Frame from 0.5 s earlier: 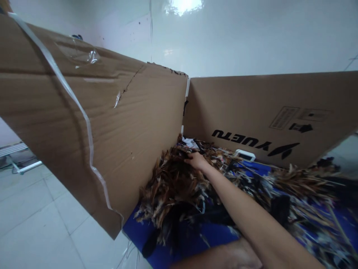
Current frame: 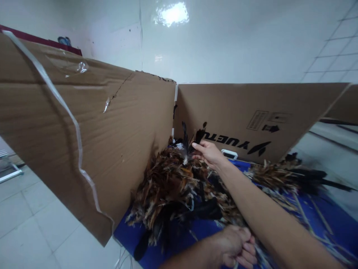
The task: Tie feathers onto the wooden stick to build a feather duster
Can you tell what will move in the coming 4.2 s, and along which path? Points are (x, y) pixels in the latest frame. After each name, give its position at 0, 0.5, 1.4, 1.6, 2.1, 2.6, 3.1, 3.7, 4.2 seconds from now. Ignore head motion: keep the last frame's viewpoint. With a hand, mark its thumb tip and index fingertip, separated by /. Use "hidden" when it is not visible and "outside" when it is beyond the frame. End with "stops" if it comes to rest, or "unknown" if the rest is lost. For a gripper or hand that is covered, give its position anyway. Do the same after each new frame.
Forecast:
wooden stick with black feather bunch: (249, 228) (252, 229) (268, 246) (267, 246) (270, 245) (270, 246) (267, 239) (287, 257) (290, 258)
small tuft of black feathers: (191, 142) (286, 200) (324, 253) (323, 255) (304, 247) (293, 236) (294, 234) hidden hidden
left hand: (255, 238)/(251, 240) (259, 230)/(256, 242) (282, 251)/(272, 259) (289, 259)/(271, 259) (278, 245)/(274, 263) (276, 246)/(272, 262) (277, 241)/(268, 255) (292, 258)/outside (281, 253)/outside
right hand: (191, 144)/(193, 146) (286, 198)/(288, 200) (315, 246)/(305, 233) (320, 252)/(303, 234) (302, 246)/(284, 228) (291, 236)/(282, 227) (278, 239)/(275, 255) (278, 239)/(280, 255) (285, 245)/(286, 261)

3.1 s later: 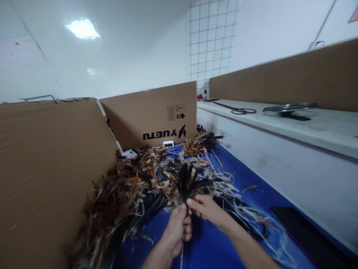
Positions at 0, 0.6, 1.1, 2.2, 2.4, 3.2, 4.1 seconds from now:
wooden stick with black feather bunch: (184, 203) (193, 208) (195, 207) (193, 209) (194, 210) (190, 211) hidden
left hand: (185, 201)/(189, 213) (192, 207)/(196, 220) (192, 207)/(203, 221) (195, 213)/(197, 221) stops
right hand: (187, 199)/(191, 210) (186, 199)/(192, 209) (189, 200)/(194, 211) (189, 203)/(189, 206) (188, 203)/(192, 215) (185, 205)/(198, 220) (143, 201)/(140, 201)

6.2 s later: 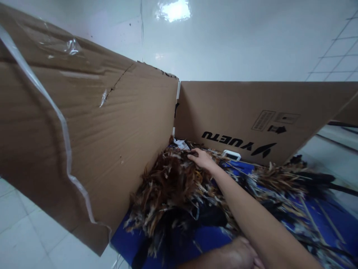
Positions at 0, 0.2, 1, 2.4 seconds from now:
right hand: (187, 157)/(189, 152) (190, 181)/(190, 171) (194, 151)/(194, 147) (189, 159)/(186, 159)

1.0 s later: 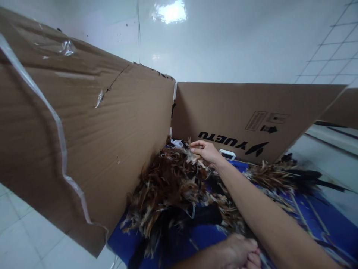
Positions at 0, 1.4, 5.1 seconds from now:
left hand: (263, 251)/(254, 249) (262, 255)/(246, 248) unknown
right hand: (190, 150)/(191, 147) (186, 158)/(183, 159) (159, 203)/(153, 199)

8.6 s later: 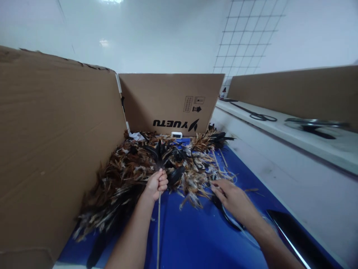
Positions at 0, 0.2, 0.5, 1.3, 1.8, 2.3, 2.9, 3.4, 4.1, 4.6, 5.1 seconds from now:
wooden stick with black feather bunch: (161, 170) (161, 170) (163, 169) (167, 172) (166, 173) (167, 174) (168, 176) (167, 176) (172, 176) stops
left hand: (163, 169)/(163, 174) (164, 169)/(164, 174) (166, 169)/(165, 174) (170, 172)/(168, 177) (170, 172)/(168, 178) (171, 174)/(169, 180) (172, 176)/(170, 182) (173, 176)/(169, 183) (176, 176)/(174, 181) stops
right hand: (214, 188)/(210, 184) (230, 210)/(228, 207) (223, 216)/(222, 207) (193, 184)/(187, 180) (207, 190)/(199, 180) (187, 216)/(178, 211) (183, 213)/(177, 212) (179, 213)/(174, 214) (179, 213)/(179, 214) stops

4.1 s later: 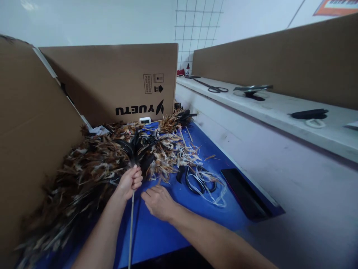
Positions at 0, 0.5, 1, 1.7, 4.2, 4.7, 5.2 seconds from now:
clump of brown and white feathers: hidden hidden hidden hidden (93, 142) (94, 125) (100, 137)
right hand: (146, 199)/(146, 200) (147, 200)/(147, 200) (147, 199)/(146, 199) (147, 199)/(146, 201) (91, 149)/(93, 146) (94, 134)/(93, 132) (97, 139)/(97, 133)

